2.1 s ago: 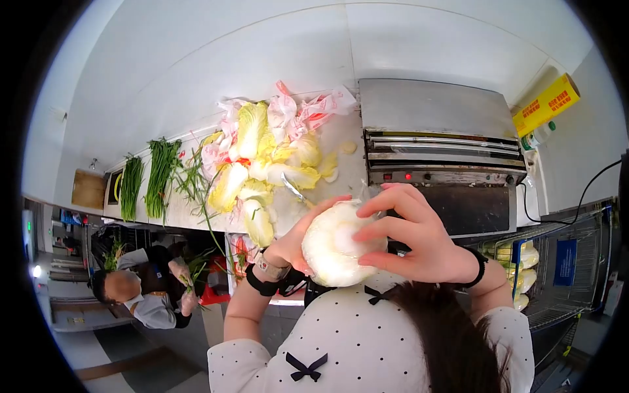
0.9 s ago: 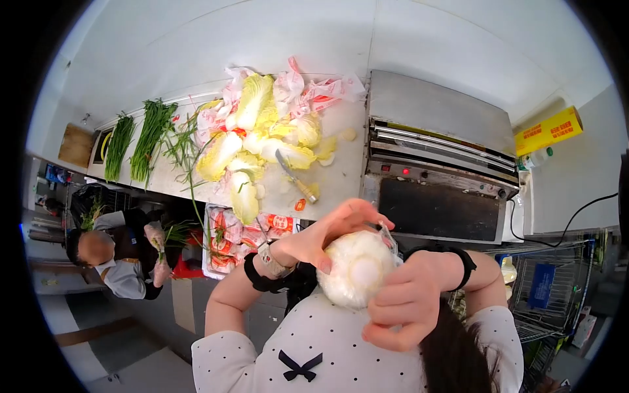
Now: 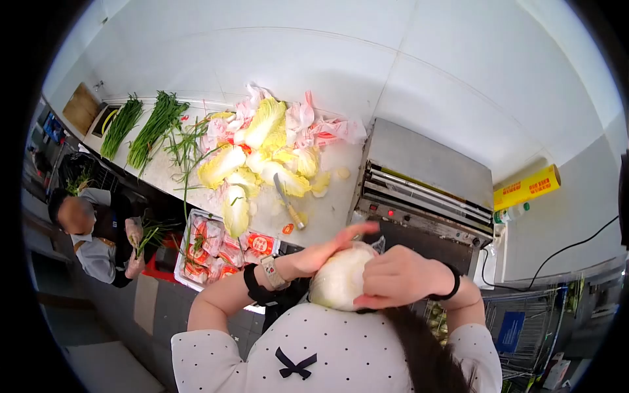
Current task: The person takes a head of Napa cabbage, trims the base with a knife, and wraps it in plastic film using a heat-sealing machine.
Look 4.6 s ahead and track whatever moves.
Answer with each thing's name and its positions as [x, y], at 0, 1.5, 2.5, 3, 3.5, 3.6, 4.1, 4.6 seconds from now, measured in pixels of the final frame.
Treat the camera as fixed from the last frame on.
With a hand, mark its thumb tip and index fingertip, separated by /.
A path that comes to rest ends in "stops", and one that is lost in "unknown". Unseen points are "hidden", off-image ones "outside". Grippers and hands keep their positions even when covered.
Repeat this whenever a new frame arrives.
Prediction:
film-wrapped Napa cabbage: [344, 277] [355, 283] [348, 287] [349, 297] [350, 302] [352, 303] [363, 301] [366, 307]
left hand: [340, 229]/[377, 235] [362, 251]/[377, 253] [368, 254]/[384, 258] [376, 273]/[382, 269] [365, 275]/[377, 279] [365, 275]/[376, 279] [382, 277]/[387, 278] [380, 269]/[390, 282]
right hand: [358, 302]/[383, 289] [340, 219]/[335, 206] [381, 271]/[381, 267] [375, 271]/[371, 253] [379, 304]/[362, 282] [387, 307]/[374, 277] [410, 323]/[400, 267] [390, 293]/[392, 290]

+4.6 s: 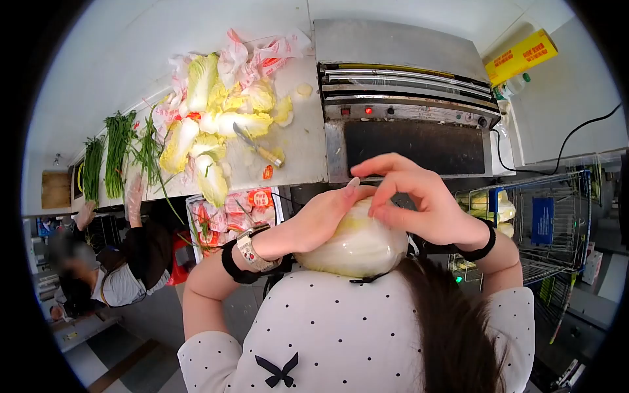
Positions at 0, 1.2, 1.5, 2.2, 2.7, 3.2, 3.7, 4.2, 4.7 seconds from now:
film-wrapped Napa cabbage: [354, 243] [343, 235] [341, 231] [338, 219] [362, 132] [290, 94] [465, 116] [594, 208] [605, 225]
left hand: [354, 183]/[382, 196] [345, 155]/[364, 149] [344, 159]/[360, 153] [356, 162]/[353, 155] [204, 99]/[240, 71] [188, 71]/[244, 30] [413, 8]/[469, 28] [601, 229]/[609, 137] unknown
right hand: [380, 214]/[381, 210] [377, 236]/[351, 201] [384, 225]/[352, 185] [372, 239]/[353, 169] [430, 115]/[385, 106] [373, 123]/[343, 101] [479, 207]/[470, 150] [571, 269]/[567, 229] [579, 280]/[579, 242]

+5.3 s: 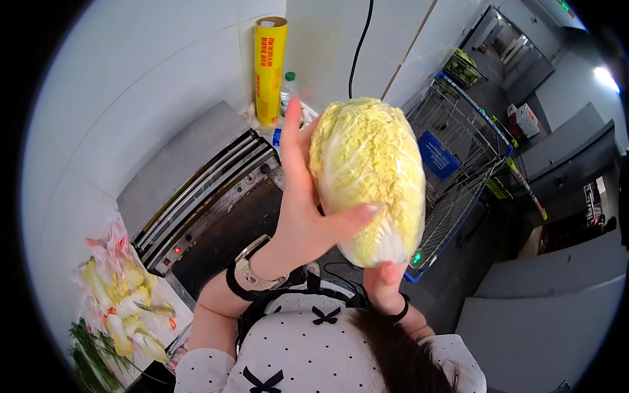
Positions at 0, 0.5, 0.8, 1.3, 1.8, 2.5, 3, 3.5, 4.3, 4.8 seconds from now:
film-wrapped Napa cabbage: [368, 181] [363, 168] [388, 180] [428, 214] [423, 224] [425, 215] [407, 158] [394, 162] [340, 181] hidden
left hand: [373, 199]/[297, 101] [331, 156]/[353, 157] [374, 175]/[369, 170] [383, 178]/[381, 162] [340, 176]/[334, 162] [324, 191]/[322, 175] [351, 204]/[350, 191] unknown
right hand: [386, 267]/[395, 205] [408, 226]/[419, 195] [377, 205]/[400, 185] [421, 219]/[436, 223] [413, 232]/[436, 233] [418, 218]/[437, 221] [401, 157]/[413, 165] unknown

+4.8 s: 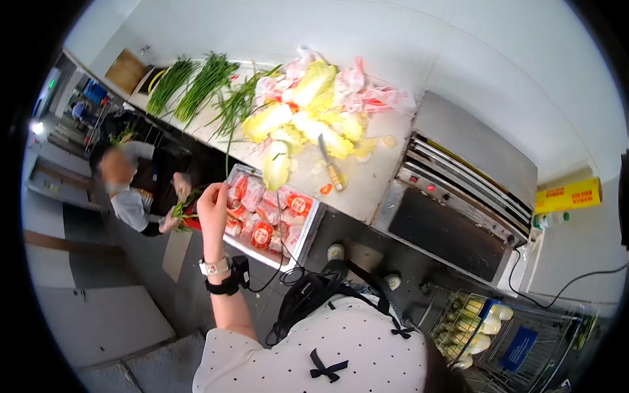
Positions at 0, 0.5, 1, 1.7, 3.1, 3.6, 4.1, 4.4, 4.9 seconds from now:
pale yellow Napa cabbage: hidden hidden hidden [282, 234] [277, 236] [214, 219] [204, 241] [208, 258] [273, 263]
red and white printed plastic bag: [289, 240] [289, 240] [289, 240] [289, 240] [282, 239] [228, 226] [223, 235] [229, 243] [285, 250]
left hand: [225, 186]/[229, 190] [216, 212]/[218, 212] [249, 263]/[248, 263] [277, 249]/[274, 249] [281, 241]/[279, 232] [219, 247]/[218, 211] [211, 260]/[196, 224] [244, 306]/[196, 226] [287, 316]/[284, 292]
right hand: [477, 374]/[473, 375] [408, 265]/[409, 264] [384, 276]/[386, 275] [367, 288]/[368, 285] [379, 289]/[382, 287] [258, 229]/[263, 222] [248, 252]/[242, 208] [264, 297]/[277, 209] [330, 234]/[303, 214]

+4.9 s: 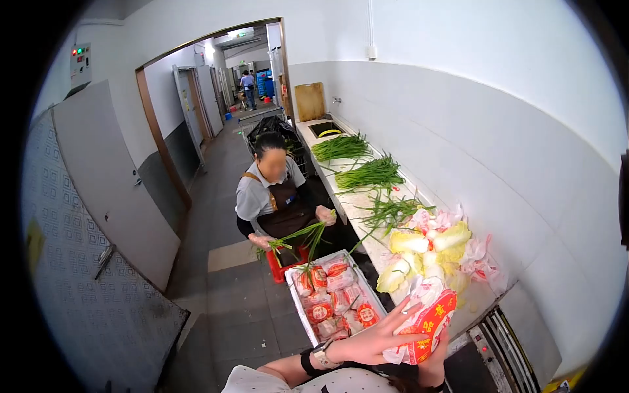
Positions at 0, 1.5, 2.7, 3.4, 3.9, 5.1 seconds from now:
pale yellow Napa cabbage: [423, 322] [424, 335] [439, 335] [441, 331] [442, 341] [394, 289]
red and white printed plastic bag: [423, 322] [422, 336] [433, 330] [438, 331] [442, 338] [402, 292]
left hand: [403, 357]/[426, 337] [375, 296]/[382, 297] [394, 313]/[396, 308] [420, 333]/[429, 305] [414, 338]/[426, 323] [367, 278]/[384, 279]
right hand: [446, 329]/[430, 313] [442, 349]/[430, 331] [451, 344]/[439, 328] [451, 344]/[455, 330] [464, 350]/[455, 333] [451, 300]/[449, 296]

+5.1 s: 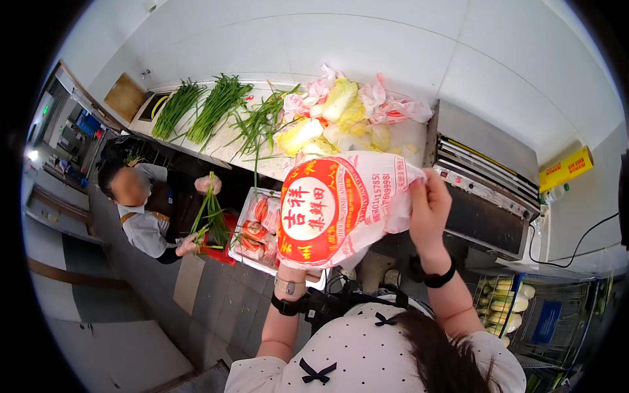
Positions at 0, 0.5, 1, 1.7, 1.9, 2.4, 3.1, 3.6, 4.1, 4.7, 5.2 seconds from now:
pale yellow Napa cabbage: [329, 208] [322, 200] [298, 197] [295, 200] [289, 202] [338, 215] [401, 187] [411, 174] [386, 169] [438, 171] [431, 177]
red and white printed plastic bag: [342, 208] [317, 210] [285, 210] [271, 212] [264, 222] [348, 233] [408, 202] [396, 178] [378, 159] [286, 76] [310, 97]
left hand: [290, 219]/[308, 202] [297, 217]/[312, 200] [283, 220]/[297, 202] [283, 223]/[292, 202] [280, 228]/[288, 206] [312, 227]/[299, 196] [371, 256]/[357, 220] [352, 169]/[355, 158] [353, 139]/[348, 119] [300, 104]/[293, 101] [316, 191]/[321, 181]
right hand: [411, 176]/[403, 171] [252, 263]/[252, 247] [332, 224]/[334, 204] [332, 266]/[334, 266] [325, 297]/[321, 294] [339, 231]/[346, 203] [406, 215]/[391, 209] [419, 172]/[399, 175] [405, 166]/[385, 174] [433, 168]/[408, 169] [422, 176]/[399, 179]

